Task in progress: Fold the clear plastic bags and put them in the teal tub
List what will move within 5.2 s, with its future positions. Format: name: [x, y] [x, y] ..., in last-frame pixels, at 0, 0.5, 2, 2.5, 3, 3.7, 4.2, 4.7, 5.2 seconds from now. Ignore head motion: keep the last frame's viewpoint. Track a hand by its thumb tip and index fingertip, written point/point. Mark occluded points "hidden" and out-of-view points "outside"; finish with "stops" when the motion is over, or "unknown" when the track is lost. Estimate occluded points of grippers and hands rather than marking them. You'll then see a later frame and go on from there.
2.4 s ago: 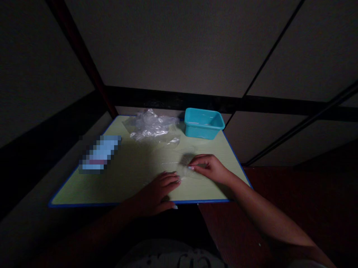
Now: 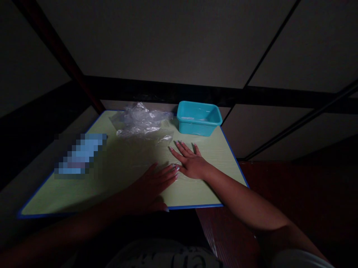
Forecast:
clear plastic bag: [165, 162] [166, 164] [161, 164] [161, 167] [160, 167] [158, 168] stops
left hand: [168, 212]/[180, 178] [167, 210]/[179, 183] [154, 164]/[158, 156] [154, 164]/[160, 155] [154, 165]/[161, 156] [153, 160]/[156, 158] [154, 161]/[161, 155] [155, 166]/[162, 155] [156, 178]/[163, 153]
right hand: [175, 166]/[170, 149] [174, 162]/[172, 145] [168, 145]/[165, 137] [167, 143]/[166, 140] [164, 143]/[168, 141] [165, 153]/[165, 154] [166, 160]/[163, 160] [172, 174]/[163, 166] [172, 184]/[160, 164]

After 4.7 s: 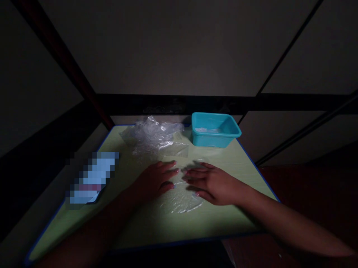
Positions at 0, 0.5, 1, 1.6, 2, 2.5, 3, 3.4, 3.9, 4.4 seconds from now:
left hand: [174, 186]/[179, 172] [176, 200]/[180, 169] [176, 200]/[179, 168] unknown
right hand: [196, 195]/[183, 186] [197, 207]/[180, 184] [199, 214]/[184, 188] [198, 212]/[183, 183] [201, 211]/[186, 181] [198, 212]/[183, 182] [198, 211]/[182, 181] [201, 179]/[191, 164] [204, 168]/[201, 159] [200, 173]/[196, 165]

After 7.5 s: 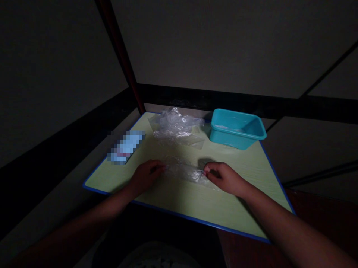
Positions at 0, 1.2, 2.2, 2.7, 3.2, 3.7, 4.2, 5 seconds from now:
left hand: [165, 168]/[165, 169] [163, 160]/[162, 165] [164, 156]/[163, 160] [165, 157]/[162, 158] [165, 156]/[162, 154] [184, 189]/[189, 167] [179, 158]/[178, 156] [181, 156]/[179, 158]
right hand: [206, 173]/[205, 179] [207, 170]/[208, 175] [207, 166]/[208, 170] stops

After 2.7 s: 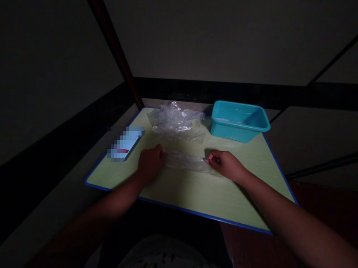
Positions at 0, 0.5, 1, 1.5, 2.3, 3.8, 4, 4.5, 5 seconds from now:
clear plastic bag: [186, 162] [185, 162] [189, 163] [188, 162] [186, 161] [188, 163] [189, 163] [188, 163] [193, 162]
left hand: [165, 152]/[162, 154] [165, 152]/[162, 149] [185, 184]/[190, 162] [179, 153]/[179, 151] [181, 151]/[180, 153] [183, 174]/[188, 153] [184, 173]/[189, 155] [179, 168]/[185, 153] [185, 164]/[194, 151]

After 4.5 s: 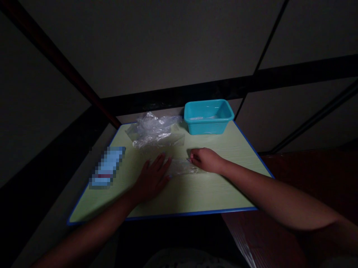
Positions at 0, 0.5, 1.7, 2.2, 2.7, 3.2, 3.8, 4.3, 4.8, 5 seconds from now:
clear plastic bag: [175, 168] [179, 166] stops
left hand: [167, 175]/[171, 159] [172, 169]/[178, 155] [178, 171]/[177, 154] [178, 171]/[177, 154] [178, 172]/[177, 154] [178, 173]/[177, 155] [178, 172]/[175, 154] stops
right hand: [191, 160]/[192, 162] [189, 158]/[194, 162] [201, 165]/[204, 166] [210, 170]/[208, 172] [207, 154]/[210, 150] [202, 154]/[205, 157] [192, 175]/[181, 158] [196, 170]/[190, 148] [195, 172]/[186, 153] [198, 168]/[191, 149]

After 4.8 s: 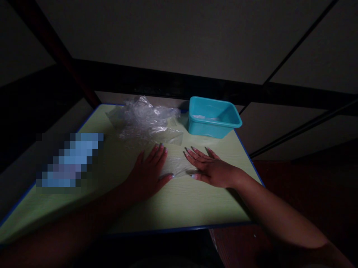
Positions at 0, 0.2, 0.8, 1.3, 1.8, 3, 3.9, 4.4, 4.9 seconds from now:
left hand: [171, 173]/[167, 152] [171, 173]/[167, 152] [171, 174]/[167, 151] [171, 174]/[168, 150] [138, 139]/[150, 135] [173, 204]/[184, 178] [172, 202]/[183, 178] [173, 199]/[185, 177] [175, 191]/[185, 167]
right hand: [192, 177]/[184, 155] [195, 174]/[189, 150] [201, 181]/[198, 173] [205, 173]/[206, 173] [203, 175]/[206, 173] [210, 167]/[209, 170] [185, 222]/[182, 178] [203, 196]/[204, 167] [199, 190]/[203, 166]

